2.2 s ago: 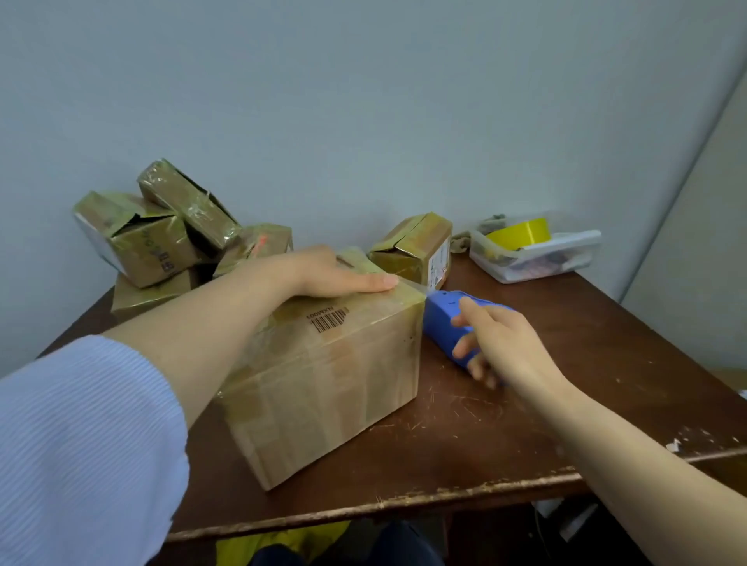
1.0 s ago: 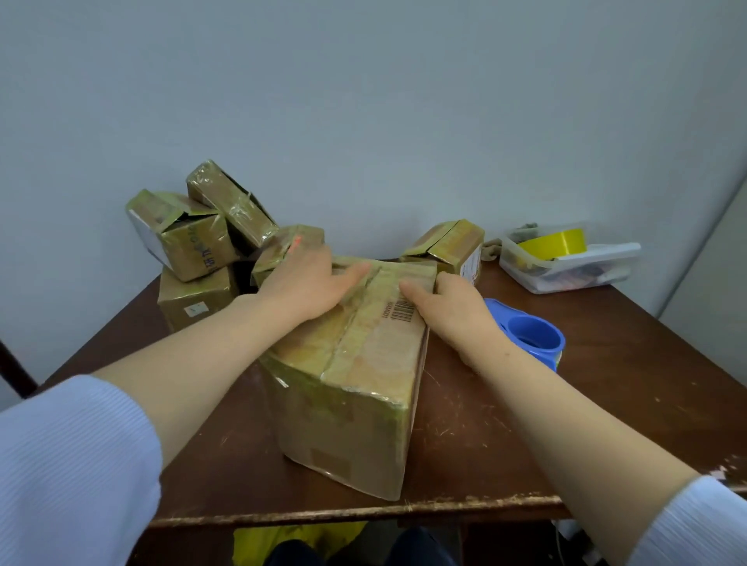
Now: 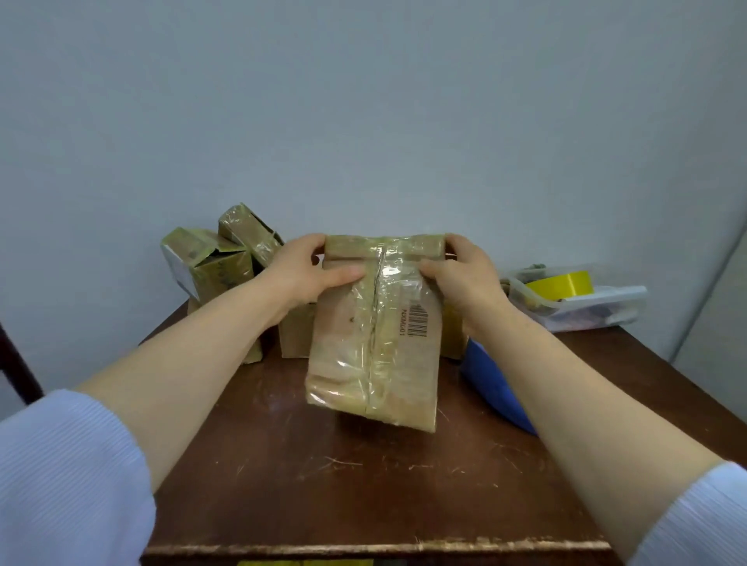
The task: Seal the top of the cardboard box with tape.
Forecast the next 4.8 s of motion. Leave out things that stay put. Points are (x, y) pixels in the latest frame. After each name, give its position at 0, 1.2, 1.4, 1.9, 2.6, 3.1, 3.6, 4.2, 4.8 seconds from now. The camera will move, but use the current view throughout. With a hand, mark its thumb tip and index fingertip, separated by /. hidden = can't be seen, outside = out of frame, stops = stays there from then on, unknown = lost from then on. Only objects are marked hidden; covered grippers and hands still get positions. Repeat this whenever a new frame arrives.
large taped cardboard box with barcode: (378, 331) (364, 355) (365, 354) (362, 354) (364, 355) (368, 346) (365, 346) (374, 345) (399, 333)
left hand: (363, 267)/(351, 251) (322, 304)/(321, 309) (366, 294)/(334, 304) (342, 290)/(316, 331) (368, 331)/(353, 311) (344, 324)/(347, 312) (341, 325)/(337, 296) (341, 325)/(337, 305) (333, 281)/(330, 284)
right hand: (417, 262)/(418, 256) (407, 295)/(426, 273) (368, 295)/(400, 292) (392, 296)/(420, 316) (380, 317)/(387, 306) (405, 308)/(402, 311) (409, 318)/(412, 293) (411, 312)/(416, 299) (351, 289)/(387, 214)

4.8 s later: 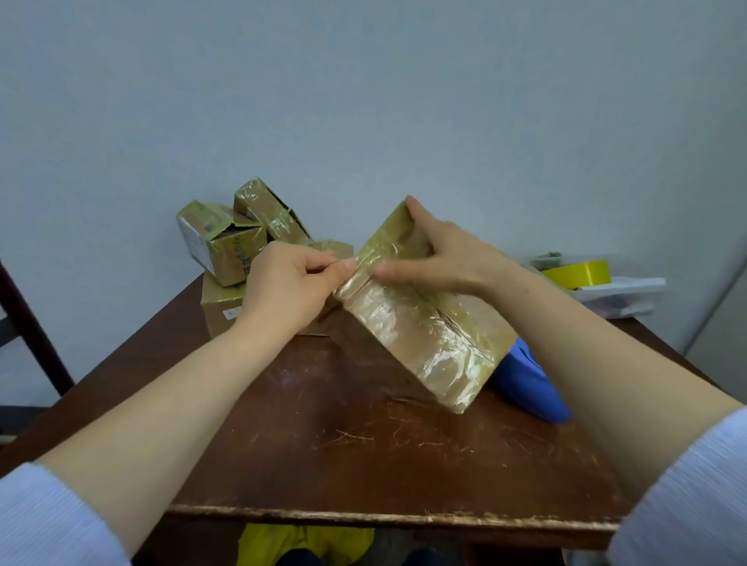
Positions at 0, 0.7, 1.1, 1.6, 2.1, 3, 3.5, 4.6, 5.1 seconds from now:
large taped cardboard box with barcode: (423, 309) (324, 349) (331, 357) (370, 365) stops
blue tape dispenser: (531, 379) (531, 379) (531, 379) (526, 365) (560, 314) (560, 299) (556, 293) (550, 286) (543, 279)
left hand: (354, 257)/(351, 261) (346, 315)/(312, 273) (371, 329)/(351, 281) (434, 335)/(405, 283) (438, 244)/(442, 254) (493, 230)/(482, 254) (485, 220)/(478, 247) (450, 249)/(461, 248) (447, 238)/(455, 248)
right hand: (373, 266)/(409, 192) (372, 349)/(365, 278) (441, 288)/(427, 281) (498, 388)/(532, 376) (554, 300)/(546, 310) (592, 297)/(547, 297) (594, 292)/(535, 286) (579, 281)/(524, 281) (543, 258)/(520, 265)

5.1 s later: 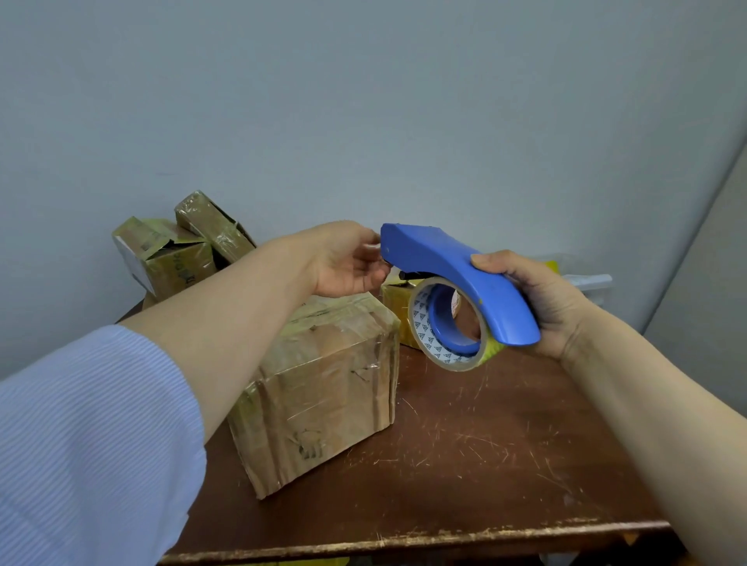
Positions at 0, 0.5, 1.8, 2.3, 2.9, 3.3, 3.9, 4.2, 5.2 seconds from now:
blue tape dispenser: (458, 294) (435, 286) (447, 332) (453, 338) (453, 336) (447, 331) (448, 329) (436, 322) (439, 332)
left hand: (388, 249)/(395, 259) (371, 255)/(375, 260) (317, 266)/(320, 251) (425, 400)/(410, 233) (476, 398)/(421, 312) (478, 392)/(432, 331) (481, 388)/(401, 299) (476, 380)/(404, 296) (394, 351)/(386, 283)
right hand: (474, 267)/(455, 274) (444, 259)/(425, 270) (452, 319)/(431, 324) (446, 316)/(431, 321) (459, 307)/(435, 319) (431, 327)/(441, 330) (437, 346)/(440, 333) (409, 343)/(429, 320) (449, 350)/(437, 275)

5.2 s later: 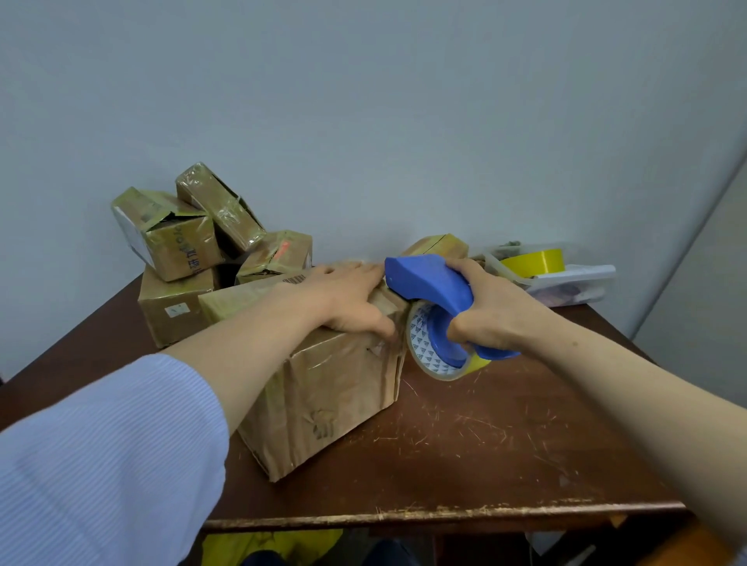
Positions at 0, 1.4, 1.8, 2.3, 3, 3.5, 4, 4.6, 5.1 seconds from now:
large taped cardboard box with barcode: (317, 368) (315, 357) (313, 358) (315, 359) (312, 361) (310, 350) (313, 328) (344, 332) (341, 337)
blue tape dispenser: (446, 313) (509, 373) (475, 332) (484, 315) (477, 345) (467, 358) stops
left hand: (398, 331)/(391, 263) (387, 334)/(402, 283) (378, 337)/(401, 283) (393, 323)/(409, 296) (400, 304)/(413, 280) (352, 271)/(334, 272) (350, 249)/(318, 256) (317, 330)/(274, 290) (305, 306)/(280, 262)
right hand: (454, 331)/(445, 256) (507, 426)/(456, 305) (471, 349)/(411, 321) (452, 327)/(456, 337) (438, 379)/(463, 316) (384, 347)/(401, 298) (392, 254)/(378, 276) (389, 318)/(408, 280) (390, 317)/(410, 292)

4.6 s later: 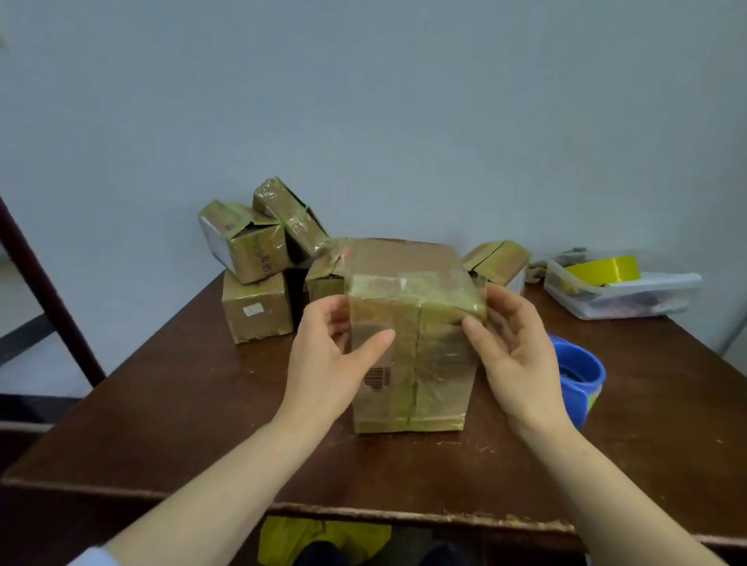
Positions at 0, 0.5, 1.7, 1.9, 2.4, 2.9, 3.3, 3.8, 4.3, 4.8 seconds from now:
left hand: (392, 333)/(351, 294) (383, 310)/(359, 268) (390, 279)/(387, 283) (383, 273)/(371, 286) (384, 254)/(354, 288) (385, 270)/(380, 285) (415, 320)/(422, 311) (404, 322)/(406, 294) (371, 309)/(361, 270) (388, 308)/(346, 263)
right hand: (461, 323)/(481, 287) (465, 322)/(484, 299) (445, 285)/(445, 302) (480, 285)/(467, 318) (454, 278)/(472, 325) (449, 290)/(458, 316) (412, 316)/(410, 308) (447, 324)/(451, 317) (463, 332)/(462, 301) (441, 324)/(461, 295)

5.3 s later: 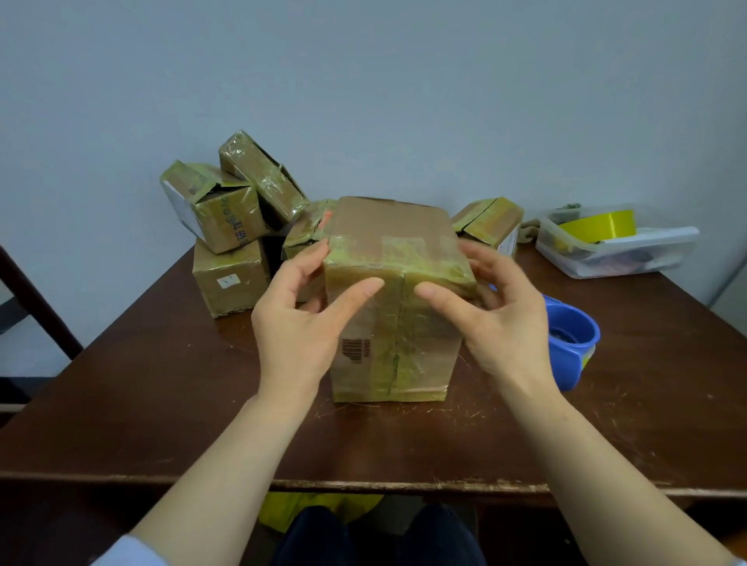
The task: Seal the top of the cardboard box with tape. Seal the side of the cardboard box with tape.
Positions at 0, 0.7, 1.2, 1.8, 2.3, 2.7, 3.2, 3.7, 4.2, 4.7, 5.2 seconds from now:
large taped cardboard box with barcode: (394, 301) (415, 335) (401, 351) (411, 365) (419, 360) (428, 331) (416, 303) (416, 289) (451, 271) (466, 214) (461, 235)
small cardboard box with white label: (488, 231) (488, 231) (488, 231) (488, 231) (488, 231) (488, 231) (490, 221) (482, 224) (541, 159) (574, 127) (487, 140)
left hand: (368, 281)/(331, 244) (325, 223)/(329, 247) (329, 248)/(333, 274) (333, 243)/(338, 257) (336, 246)/(332, 246) (396, 272)/(397, 262) (456, 332)/(413, 233) (425, 320)/(421, 230) (433, 294)/(450, 227) (454, 262)/(441, 197) (377, 206)/(367, 171)
right hand: (428, 286)/(457, 247) (387, 201)/(396, 198) (353, 267)/(351, 265) (476, 361)/(463, 329) (458, 437)/(447, 282) (420, 362)/(451, 256) (477, 250)/(456, 233) (471, 245)/(473, 218) (541, 174)/(559, 134) (577, 148)/(607, 103) (500, 174)/(511, 108)

